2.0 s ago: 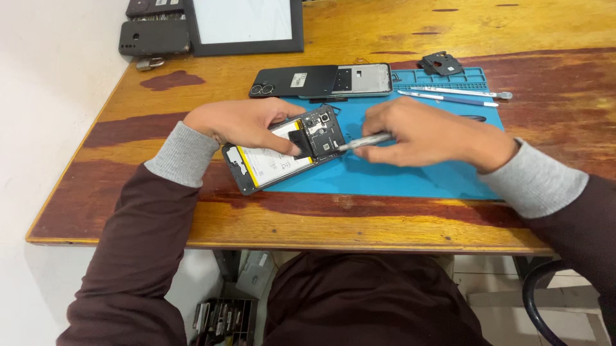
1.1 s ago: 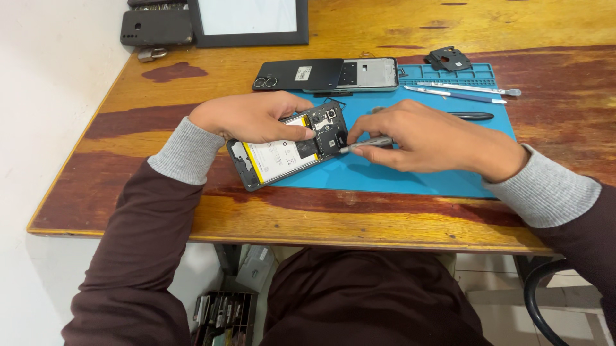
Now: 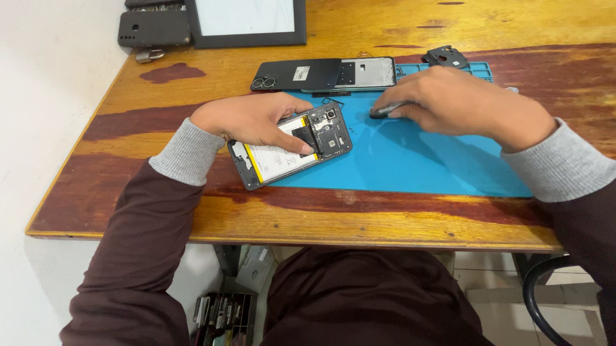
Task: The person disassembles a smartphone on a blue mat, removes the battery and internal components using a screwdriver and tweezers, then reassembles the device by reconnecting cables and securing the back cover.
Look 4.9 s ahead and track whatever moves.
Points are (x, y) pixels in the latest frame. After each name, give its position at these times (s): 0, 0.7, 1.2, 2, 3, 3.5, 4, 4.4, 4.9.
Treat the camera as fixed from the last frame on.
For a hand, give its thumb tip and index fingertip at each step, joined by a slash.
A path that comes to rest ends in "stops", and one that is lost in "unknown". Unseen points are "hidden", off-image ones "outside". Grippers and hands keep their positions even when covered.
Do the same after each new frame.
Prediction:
opened smartphone with exposed battery: (291, 146) (288, 146) (290, 149) (289, 148) (288, 133) (340, 110) (325, 89) (288, 137) (295, 160)
silver precision screwdriver: (390, 109) (385, 114) (381, 118) (378, 142) (377, 124) (381, 108) (386, 92) (375, 73) (381, 118)
left hand: (307, 154)/(319, 122) (306, 156)/(321, 129) (307, 157)/(317, 137) (308, 157)/(320, 132) (308, 142)/(318, 111) (319, 113)/(341, 105) (307, 100)/(332, 80) (306, 145)/(315, 122) (309, 170)/(325, 141)
right hand: (393, 118)/(376, 108) (372, 130)/(356, 123) (373, 127)/(366, 111) (366, 155)/(353, 143) (365, 135)/(366, 128) (367, 87)/(363, 102) (390, 62)/(361, 68) (376, 78)/(380, 93) (368, 124)/(368, 124)

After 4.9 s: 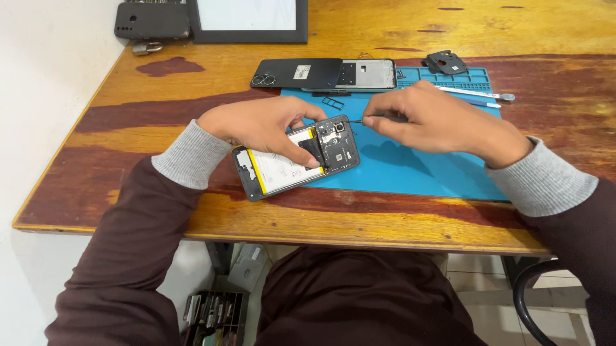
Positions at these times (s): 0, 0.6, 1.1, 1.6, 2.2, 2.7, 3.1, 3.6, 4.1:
opened smartphone with exposed battery: (296, 158) (296, 158) (303, 120) (341, 97) (327, 77) (324, 80) (362, 76) (389, 71) (386, 78)
silver precision screwdriver: (383, 119) (370, 122) (391, 91) (387, 116) (392, 101) (385, 102) (406, 84) (429, 65) (426, 69)
left hand: (311, 169)/(327, 141) (310, 167)/(325, 144) (316, 130)/(338, 91) (317, 95)/(339, 84) (308, 85)/(330, 65) (330, 70)/(326, 51) (279, 50)/(277, 49) (274, 107)/(279, 97) (273, 122)/(278, 112)
right hand: (370, 124)/(370, 125) (373, 130)/(371, 118) (371, 102)/(376, 81) (379, 129)/(351, 89) (378, 111)/(367, 55) (360, 118)/(358, 112) (381, 98)/(376, 107) (403, 76)/(395, 82) (399, 83)/(393, 90)

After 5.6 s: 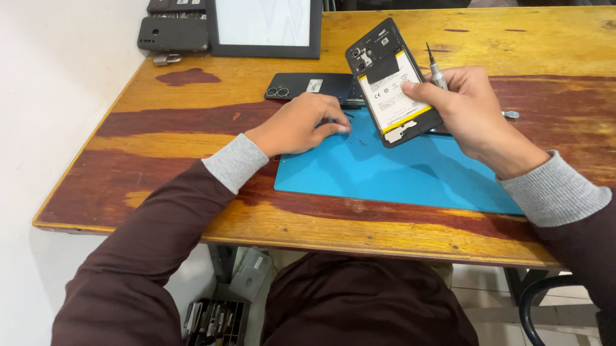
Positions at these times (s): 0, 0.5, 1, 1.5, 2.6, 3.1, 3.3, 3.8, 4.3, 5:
opened smartphone with exposed battery: (393, 84) (345, 100) (349, 153) (345, 156) (305, 149) (305, 152) (305, 152) (308, 163) stops
silver precision screwdriver: (438, 77) (385, 126) (405, 94) (414, 106) (409, 109) (396, 113) (395, 112) (375, 119) (388, 123) (385, 130)
left hand: (342, 131)/(346, 130) (345, 85)/(376, 78) (346, 143)/(384, 141) (348, 143)/(380, 147) (319, 156)/(346, 111) (320, 154)/(349, 114) (323, 155)/(350, 114) (332, 162)/(350, 119) (332, 164)/(350, 127) (327, 162)/(351, 128)
right hand: (409, 88)/(402, 94) (361, 131)/(381, 156) (410, 85)/(408, 115) (392, 114)/(386, 104) (389, 109)/(389, 110) (376, 114)/(376, 111) (376, 113)/(376, 111) (378, 104)/(387, 120) (373, 136)/(385, 106) (369, 142)/(382, 120)

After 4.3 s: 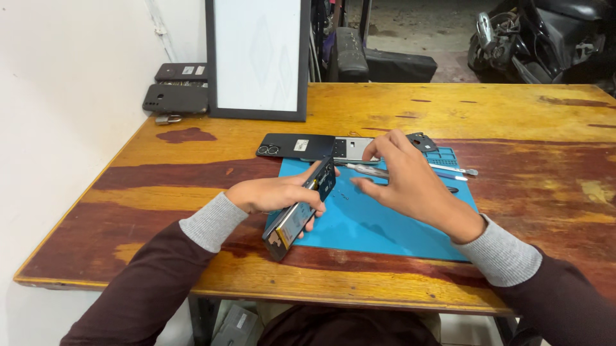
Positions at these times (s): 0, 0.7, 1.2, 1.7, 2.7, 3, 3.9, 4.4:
opened smartphone with exposed battery: (299, 210) (300, 209) (302, 211) (304, 209) (318, 186) (299, 179) stops
silver precision screwdriver: (371, 171) (369, 176) (375, 178) (381, 169) (373, 151) (380, 139) (368, 163) (368, 161)
left hand: (322, 206)/(337, 172) (317, 205)/(338, 172) (318, 205)/(337, 173) (321, 205)/(338, 169) (299, 205)/(323, 144) (313, 195)/(333, 157) (304, 189)/(325, 186) (285, 183)/(339, 169)
right hand: (358, 182)/(367, 156) (355, 187)/(365, 167) (355, 179)/(362, 174) (370, 174)/(381, 167) (342, 171)/(364, 160) (365, 141)/(376, 153) (356, 161)/(350, 154) (359, 159)/(356, 160)

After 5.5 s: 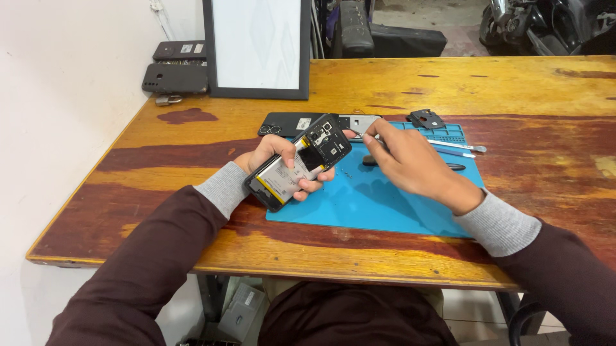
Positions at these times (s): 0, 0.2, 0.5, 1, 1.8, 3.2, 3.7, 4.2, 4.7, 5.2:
opened smartphone with exposed battery: (298, 162) (288, 147) (289, 144) (286, 146) (283, 150) (293, 143) stops
silver precision screwdriver: (373, 138) (381, 141) (369, 152) (432, 151) stops
blue-handled blade tool: (449, 152) (449, 152) (449, 152) (449, 152) (424, 147) (361, 176) (356, 180) (356, 179) (359, 180) (376, 164)
left hand: (287, 164)/(347, 144) (287, 158)/(337, 117) (290, 162)/(307, 106) (300, 161)/(296, 115) (296, 163)/(293, 122) (306, 158)/(302, 117) stops
right hand: (368, 141)/(369, 141) (371, 142)/(375, 140) (370, 161)/(372, 154) (430, 136)/(422, 134) (436, 154)/(436, 151) (367, 183)/(363, 175) (426, 165)/(425, 158) (371, 190)/(365, 180) (363, 187)/(363, 181) (382, 171)/(382, 166)

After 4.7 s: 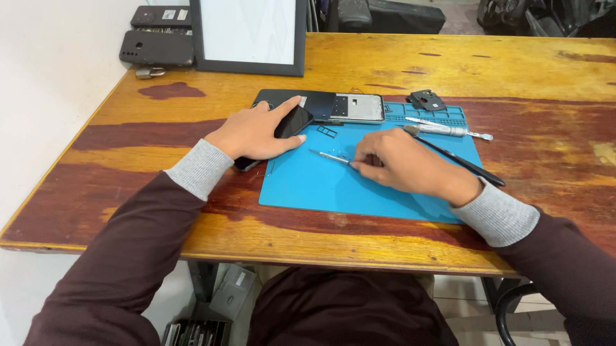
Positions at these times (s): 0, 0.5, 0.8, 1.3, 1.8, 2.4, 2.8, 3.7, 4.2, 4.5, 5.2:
opened smartphone with exposed battery: (287, 128) (286, 128) (285, 128) (289, 127) (290, 128) (290, 128) (290, 127) (290, 127) (290, 128) (285, 120) (316, 146)
blue-handled blade tool: (353, 164) (371, 148) (342, 164) (368, 159) (377, 149) (371, 153) (371, 156) (387, 142) (393, 133) (393, 129) (384, 145)
left hand: (301, 142)/(295, 97) (301, 141)/(297, 97) (300, 141)/(296, 97) (302, 141)/(298, 98) (303, 141)/(299, 97) (303, 141)/(298, 97) (302, 141)/(298, 98) (303, 142)/(299, 98) (303, 141)/(299, 97) (298, 138)/(288, 83) (305, 131)/(360, 111)
right hand: (358, 171)/(358, 165) (378, 155)/(378, 150) (346, 169)/(334, 158) (371, 167)/(360, 155) (385, 162)/(374, 148) (377, 159)/(366, 150) (378, 163)/(368, 155) (394, 150)/(385, 143) (402, 137)/(391, 131) (400, 137)/(394, 129) (380, 153)/(378, 134)

